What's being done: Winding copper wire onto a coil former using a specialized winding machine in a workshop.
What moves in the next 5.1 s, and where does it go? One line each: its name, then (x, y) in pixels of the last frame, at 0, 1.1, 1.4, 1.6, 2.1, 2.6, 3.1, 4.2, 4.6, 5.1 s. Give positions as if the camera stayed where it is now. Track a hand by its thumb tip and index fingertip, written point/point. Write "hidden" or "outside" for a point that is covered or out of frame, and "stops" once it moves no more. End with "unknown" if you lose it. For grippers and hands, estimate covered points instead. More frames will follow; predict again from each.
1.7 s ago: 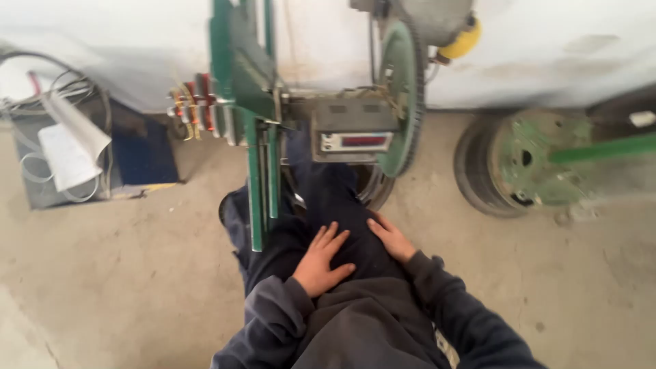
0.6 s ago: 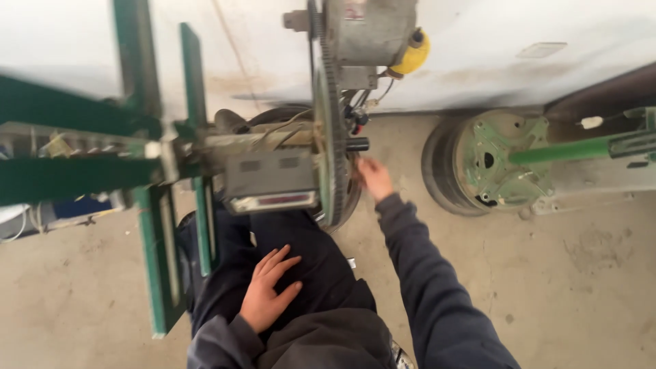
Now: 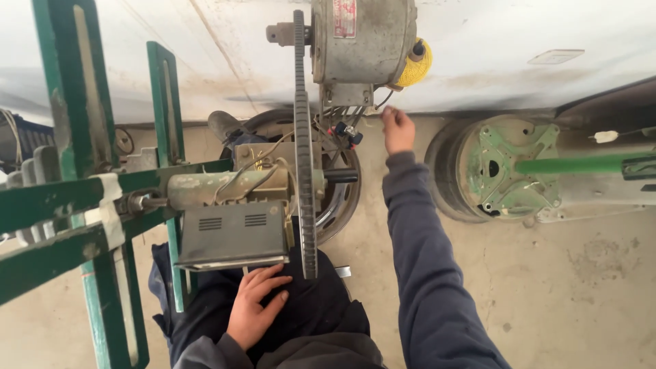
red and black cutting pliers: (345, 133) hidden hidden hidden hidden (383, 143) (350, 297) (314, 306) (317, 298) (350, 328)
yellow string: hidden (346, 280) (327, 290) (292, 287) (292, 286) (294, 285) (290, 284) (292, 294) (288, 293) (359, 256)
left hand: (284, 297)/(287, 279) (322, 322)/(331, 320) (287, 334)/(295, 342) (283, 325)/(299, 317) (281, 317)/(296, 301) (282, 316)/(297, 301) (276, 310)/(296, 300) (274, 326)/(296, 308) (262, 322)/(277, 299) (334, 277)/(359, 286)
right hand: (388, 111)/(386, 116) (377, 244)/(370, 240) (382, 239)/(374, 230) (384, 194)/(405, 173) (346, 146)/(346, 140) (381, 148)/(379, 144) (345, 310)/(334, 288) (330, 329)/(308, 310) (326, 325)/(312, 309) (343, 353)/(337, 334)

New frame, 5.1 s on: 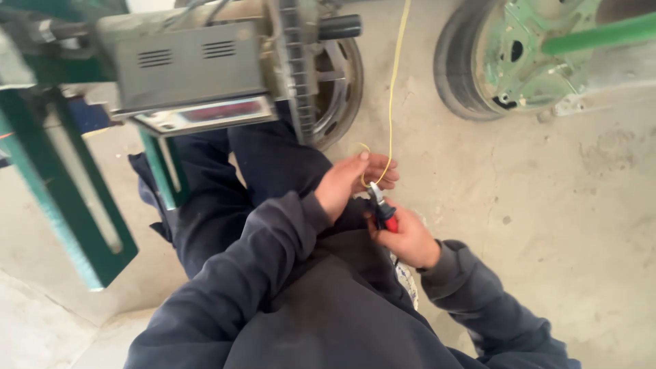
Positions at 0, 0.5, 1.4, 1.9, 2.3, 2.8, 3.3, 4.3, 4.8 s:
red and black cutting pliers: (382, 209) (384, 219) (381, 151) (380, 147) (389, 146) (391, 142) (393, 148) (384, 75) hidden
yellow string: (391, 133) (388, 111) (372, 113) (375, 110) (385, 101) (388, 93) (371, 125) (323, 209) (276, 205)
left hand: (365, 154)/(391, 165) (379, 123)/(388, 141) (360, 148)/(372, 153) (361, 149)/(372, 152) (369, 144)/(379, 146) (371, 146)/(382, 149) (348, 119)/(361, 126) (319, 220)/(323, 203) (281, 214)/(296, 206)
right hand: (375, 235)/(368, 219) (379, 231)/(380, 217) (385, 173)/(371, 146) (387, 164)/(380, 147) (390, 160)/(388, 148) (392, 158)/(390, 145) (394, 162)/(391, 150) (374, 94)/(374, 69) outside

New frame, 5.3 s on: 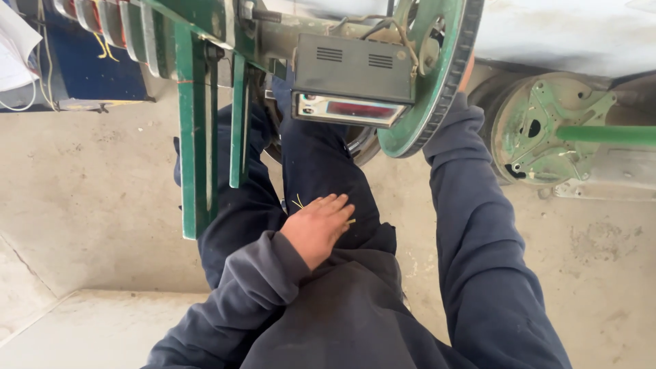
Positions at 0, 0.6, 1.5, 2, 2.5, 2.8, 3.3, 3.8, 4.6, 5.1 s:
yellow string: (302, 205) (329, 216) (298, 231) (298, 234) (295, 232) (290, 227) (293, 234) (292, 230) (292, 232) (284, 223)
left hand: (343, 226)/(349, 206) (325, 223)/(322, 220) (292, 223)/(292, 222) (289, 229)/(286, 229) (283, 214)/(290, 229) (278, 214)/(284, 227) (281, 215)/(287, 230) (283, 215)/(286, 231) (285, 218)/(292, 226) (283, 238)/(278, 230)
right hand: (457, 31)/(447, 15) (344, 206)/(343, 203) (305, 221)/(303, 215) (305, 222)/(306, 234) (304, 225)/(304, 217) (297, 231)/(298, 222) (293, 225)/(296, 219) (293, 223)/(299, 225) (292, 225)/(294, 222) (296, 231)/(292, 226)

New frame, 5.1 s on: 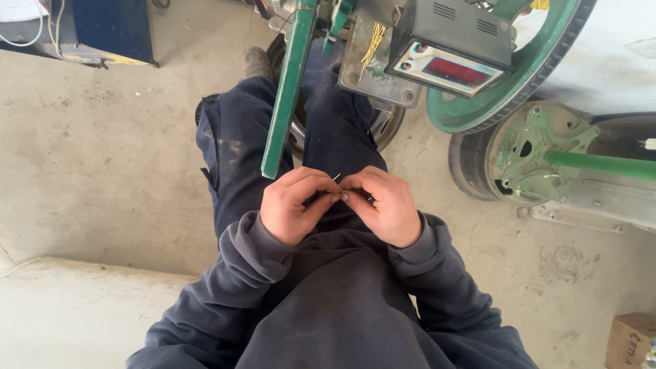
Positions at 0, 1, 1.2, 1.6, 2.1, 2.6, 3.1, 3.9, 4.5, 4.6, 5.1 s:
yellow string: (338, 182) (337, 187) (337, 181) (342, 192) (340, 193) (361, 199) (387, 240) (353, 229) (340, 187) stops
short yellow string piece: hidden hidden hidden hidden hidden hidden hidden hidden (304, 227) (320, 234) (305, 227)
left hand: (335, 198)/(334, 188) (333, 199)/(330, 192) (332, 198)/(330, 191) (331, 195)/(329, 190) (334, 195)/(331, 188) (348, 225)/(351, 216) (357, 357)/(362, 360) (331, 279)/(338, 277) (292, 233)/(293, 228) (312, 237)/(313, 233) (257, 224)/(262, 220)
right hand: (347, 192)/(345, 187) (346, 196)/(346, 194) (344, 196)/(345, 194) (352, 187)/(351, 186) (348, 189)/(346, 187) (372, 162)/(366, 161) (414, 136)/(405, 136) (369, 210)/(367, 205) (399, 180)/(396, 157) (355, 238)/(347, 202) (358, 234)/(354, 234)

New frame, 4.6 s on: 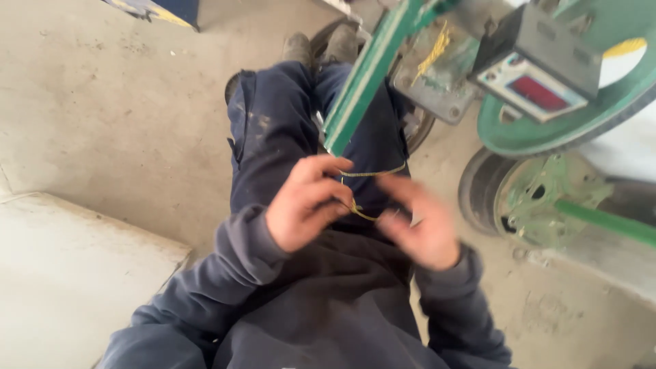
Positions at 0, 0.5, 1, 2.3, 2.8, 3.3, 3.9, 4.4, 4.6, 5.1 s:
short yellow string piece: (354, 206) (335, 200) (309, 199) (333, 205) (340, 7) outside hidden hidden hidden hidden
green winding arms with stepped coil former: (395, 36) (395, 36) (395, 36) (395, 36) outside outside outside outside stops
left hand: (344, 209)/(348, 203) (296, 183)/(300, 181) (289, 192)/(291, 190) (327, 210)/(323, 202) (300, 3)/outside outside outside outside outside outside
right hand: (384, 220)/(384, 182) (382, 220)/(376, 220) (369, 210)/(370, 179) (343, 209)/(356, 206) (359, 166)/(366, 103) (354, 167)/(351, 116) (360, 168)/(355, 116) (573, 284)/(581, 281) unknown

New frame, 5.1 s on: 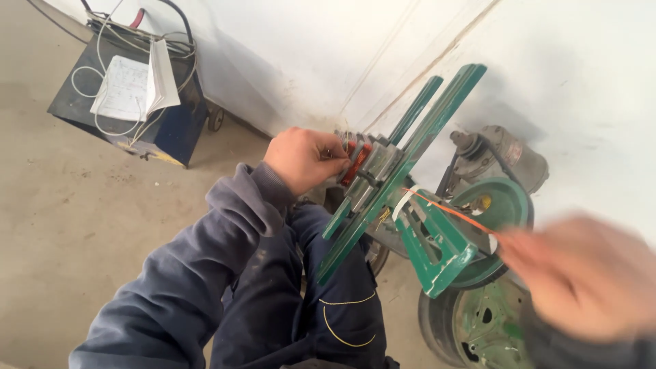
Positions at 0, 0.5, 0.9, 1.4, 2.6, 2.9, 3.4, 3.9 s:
thin copper wire: (451, 211) (376, 168) (368, 170) (359, 172) (382, 171) (380, 170) (377, 163) (378, 171)
right hand: (483, 254)/(489, 236) (413, 182)/(387, 170) (407, 180)/(381, 174) (398, 177)/(374, 174) (418, 189)/(402, 176) (413, 190)/(399, 176) (404, 182)/(407, 173) (401, 187)/(405, 175)

